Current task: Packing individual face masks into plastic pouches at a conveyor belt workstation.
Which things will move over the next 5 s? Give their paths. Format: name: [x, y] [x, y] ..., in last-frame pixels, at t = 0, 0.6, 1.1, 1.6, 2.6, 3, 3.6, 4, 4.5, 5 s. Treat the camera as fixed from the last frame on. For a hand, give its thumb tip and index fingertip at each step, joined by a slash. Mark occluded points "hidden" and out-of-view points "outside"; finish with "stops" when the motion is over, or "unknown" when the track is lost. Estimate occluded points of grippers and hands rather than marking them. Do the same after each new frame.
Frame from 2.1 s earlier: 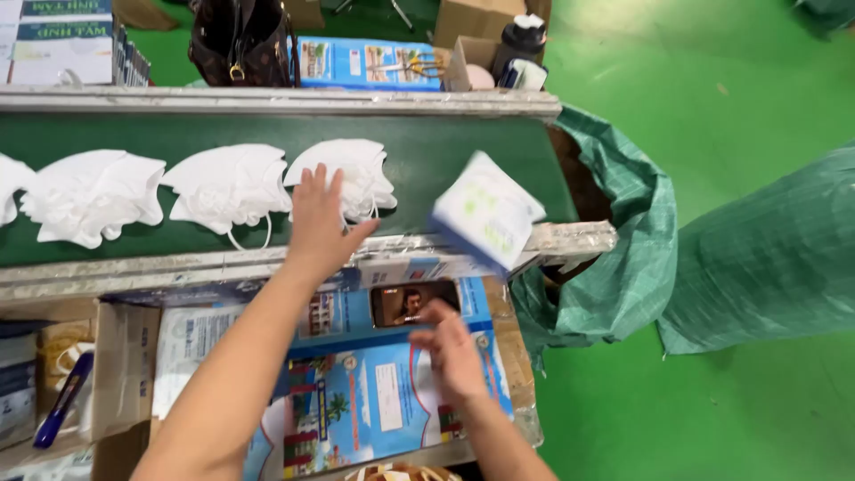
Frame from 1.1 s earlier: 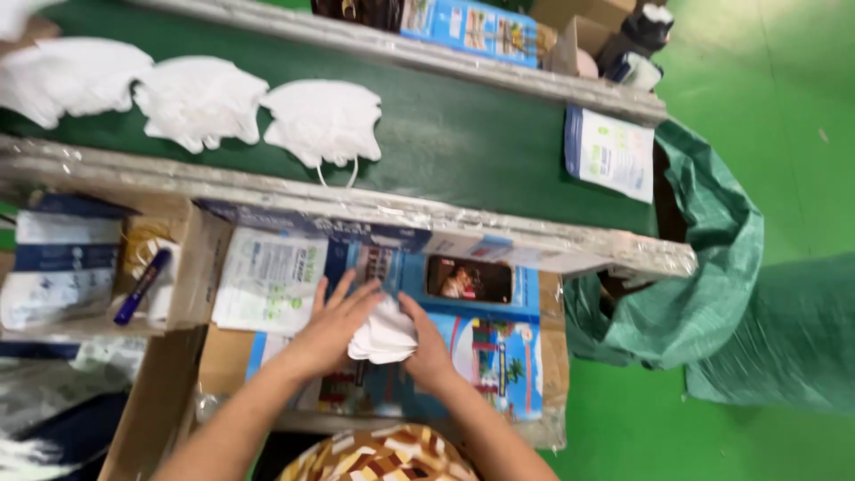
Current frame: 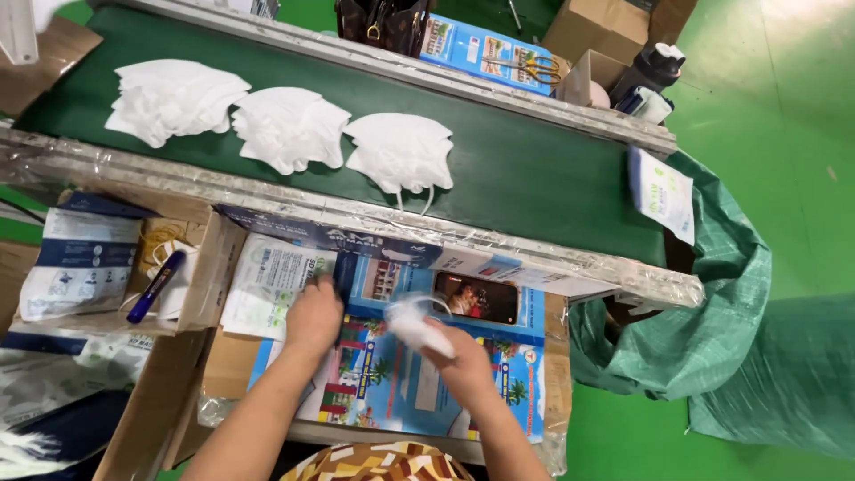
stack of white face masks: [418, 327] [414, 328] [393, 326] hidden hidden hidden hidden hidden hidden hidden
stack of white face masks: [399, 151] [399, 151] [399, 151] [399, 151] [446, 147] [394, 322] [402, 341] [436, 328] [379, 340] [392, 344]
white and navy mask pouch: [283, 287] [343, 303] [377, 365] [376, 379] [607, 175] stops
white and navy mask pouch: hidden [320, 280] [320, 280] [320, 280] [320, 280] [320, 280] [320, 280] [298, 290] [357, 282] [383, 376]
left hand: [333, 296]/[325, 280] [385, 338]/[374, 338] [364, 310]/[364, 309] [388, 339]/[388, 330] [444, 170]/[447, 148] [365, 324]/[357, 278] [388, 359]/[406, 314] [348, 314]/[341, 304] [373, 337]/[372, 327] [382, 323]/[382, 309]
right hand: [425, 348]/[427, 323] [406, 321]/[411, 314] [402, 355]/[395, 334] [402, 356]/[404, 326] [483, 340]/[473, 331] [417, 338]/[419, 315] [394, 354]/[395, 330] [448, 328]/[441, 329] [390, 348]/[387, 335] [387, 371]/[386, 359]

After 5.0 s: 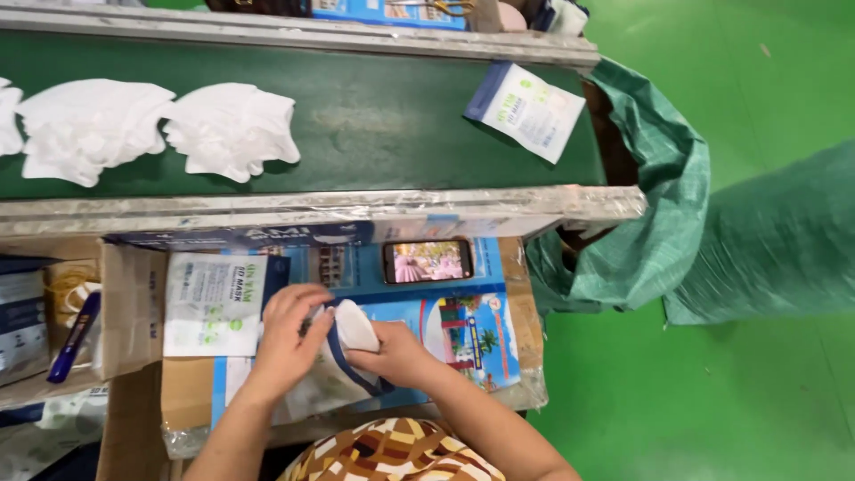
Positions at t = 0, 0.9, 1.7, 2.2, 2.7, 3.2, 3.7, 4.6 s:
stack of white face masks: [232, 128] [232, 128] [351, 112] [342, 299] [348, 330] [353, 332] [367, 358] [329, 338]
white and navy mask pouch: [325, 374] [354, 385] [541, 130] stops
white and navy mask pouch: [223, 305] [223, 305] [223, 305] [223, 305] [223, 305] [223, 305] [221, 313] [254, 310]
left hand: [329, 314]/[327, 300] [346, 346]/[346, 329] [360, 145]/[354, 108] [310, 328]/[292, 278] [328, 351]/[339, 316] [338, 352]/[346, 308] [284, 318]/[275, 296] [313, 348]/[304, 340]
right hand: [352, 358]/[349, 346] [360, 344]/[361, 340] [423, 302]/[412, 297] [369, 314]/[375, 279] [357, 359]/[359, 317] [338, 357]/[340, 324] [368, 347]/[361, 332] [340, 340]/[341, 328]

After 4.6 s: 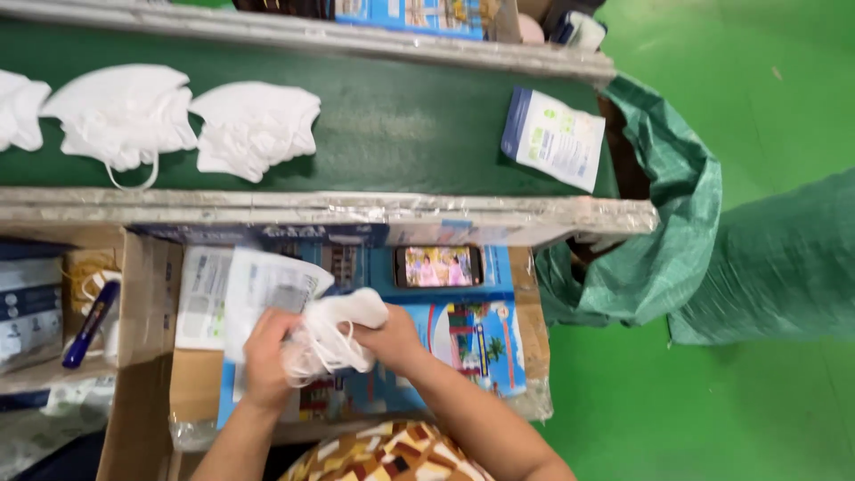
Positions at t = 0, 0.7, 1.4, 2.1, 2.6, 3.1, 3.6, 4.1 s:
stack of white face masks: [255, 127] [255, 127] [255, 127] [279, 126] [376, 259] [353, 331] [361, 324] [361, 329]
white and navy mask pouch: [271, 297] [327, 377] [337, 385] [529, 162] [582, 127] hidden hidden hidden
left hand: [323, 339]/[313, 331] [311, 317]/[311, 319] [342, 354]/[343, 344] [327, 160]/[285, 101] [344, 277]/[356, 261] [339, 345]/[348, 281] [342, 335]/[349, 286] [337, 335]/[361, 290]
right hand: [348, 333]/[349, 321] [356, 356]/[346, 342] [354, 355]/[352, 348] [450, 289]/[438, 274] [438, 280]/[425, 245] [362, 333]/[361, 301] [350, 348]/[356, 298] [351, 353]/[356, 309]

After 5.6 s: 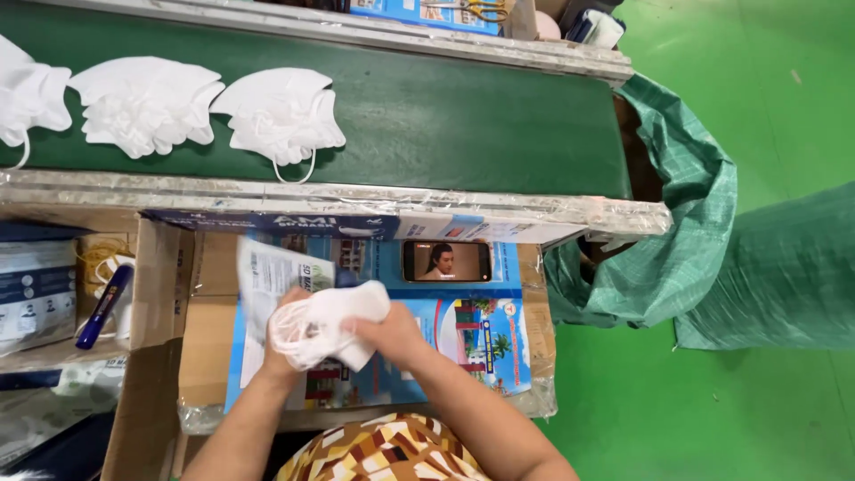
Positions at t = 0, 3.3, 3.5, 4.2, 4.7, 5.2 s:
bundle of empty mask pouches: hidden outside [264, 424] [307, 325] [288, 346] [318, 368]
left hand: [330, 319]/[325, 312] outside [97, 361]/[131, 339] [295, 354]/[307, 327] [276, 367]/[289, 346] [297, 392]/[309, 343]
right hand: [349, 327]/[349, 318] [345, 389]/[323, 367] [320, 399]/[305, 358] [354, 286]/[372, 251] [310, 352]/[309, 344] [507, 230]/[509, 231]

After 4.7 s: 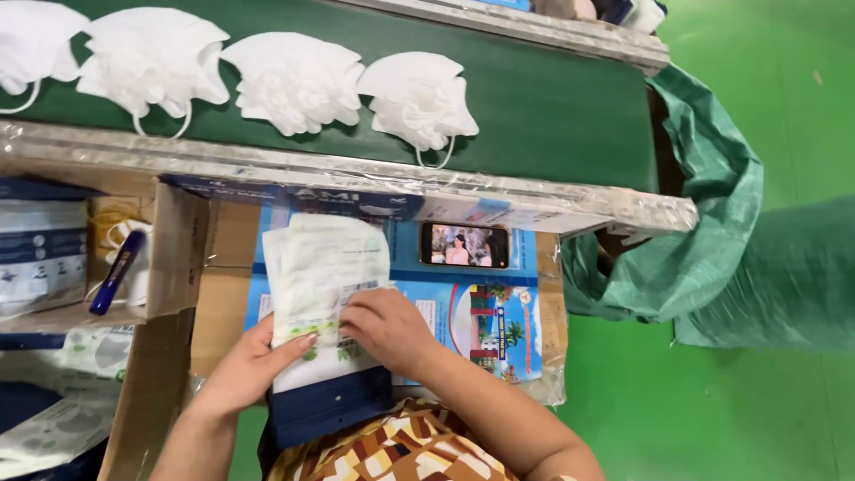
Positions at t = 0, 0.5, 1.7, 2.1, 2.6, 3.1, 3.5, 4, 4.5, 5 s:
stack of white face masks: [418, 98] [418, 98] [418, 98] [418, 98] [417, 85] [431, 289] [437, 312] [434, 336] [447, 306] [425, 322]
bundle of empty mask pouches: [329, 321] [358, 344] [292, 266] stops
white and navy mask pouch: hidden hidden hidden hidden hidden hidden hidden hidden [301, 264] [392, 273]
left hand: [308, 341]/[321, 322] [330, 367]/[342, 320] [313, 336]/[317, 332] [157, 206]/[147, 186] [434, 118]/[433, 83] [388, 289]/[368, 234] [413, 340]/[421, 265] [412, 347]/[440, 305] [342, 270]/[335, 253] [391, 322]/[381, 314]
right hand: [346, 329]/[347, 320] [551, 217]/[553, 219] [368, 363]/[361, 346] [425, 334]/[423, 323] [418, 325]/[419, 320] [448, 306]/[457, 280] [428, 329]/[430, 298] [415, 348]/[412, 336] [446, 324]/[449, 298] [422, 309]/[429, 299]

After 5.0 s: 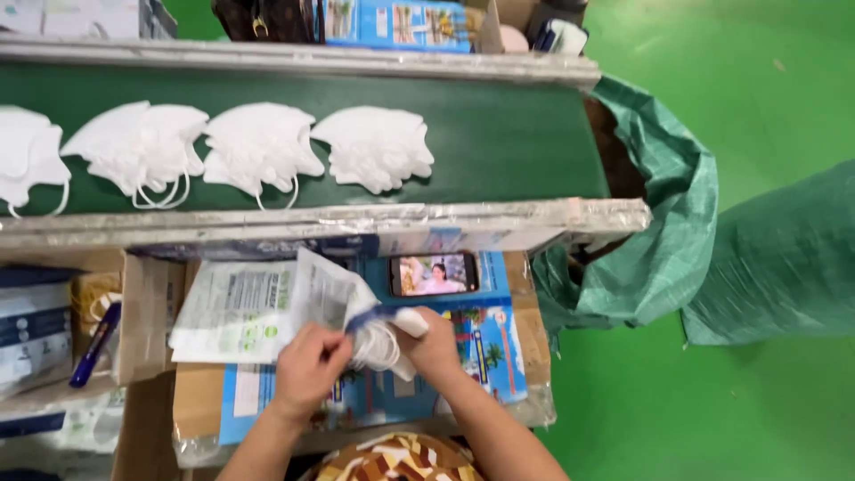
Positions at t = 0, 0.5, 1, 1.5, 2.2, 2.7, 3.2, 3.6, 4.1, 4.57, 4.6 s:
stack of white face masks: [374, 147] [374, 147] [374, 147] [374, 147] [374, 147] [383, 124] [402, 308] [390, 322] [392, 340] [503, 372] [455, 360]
white and navy mask pouch: [331, 297] [358, 370] [364, 348] [369, 382] [460, 234] [563, 126] stops
left hand: [356, 345]/[345, 338] [357, 324]/[353, 310] [334, 314]/[332, 313] [371, 357]/[372, 344] [343, 242]/[325, 206] [379, 155]/[379, 127] [350, 324]/[336, 278] [378, 342]/[378, 286] [387, 355]/[399, 291] [317, 302]/[311, 282] [315, 302]/[309, 283]
right hand: [391, 328]/[397, 317] [373, 371]/[373, 357] [386, 369]/[387, 353] [386, 353]/[383, 344] [483, 278]/[464, 282] [443, 321]/[435, 313] [422, 323]/[440, 284] [402, 350]/[408, 307] [387, 350]/[387, 323] [432, 341]/[423, 333] [433, 336]/[426, 328]

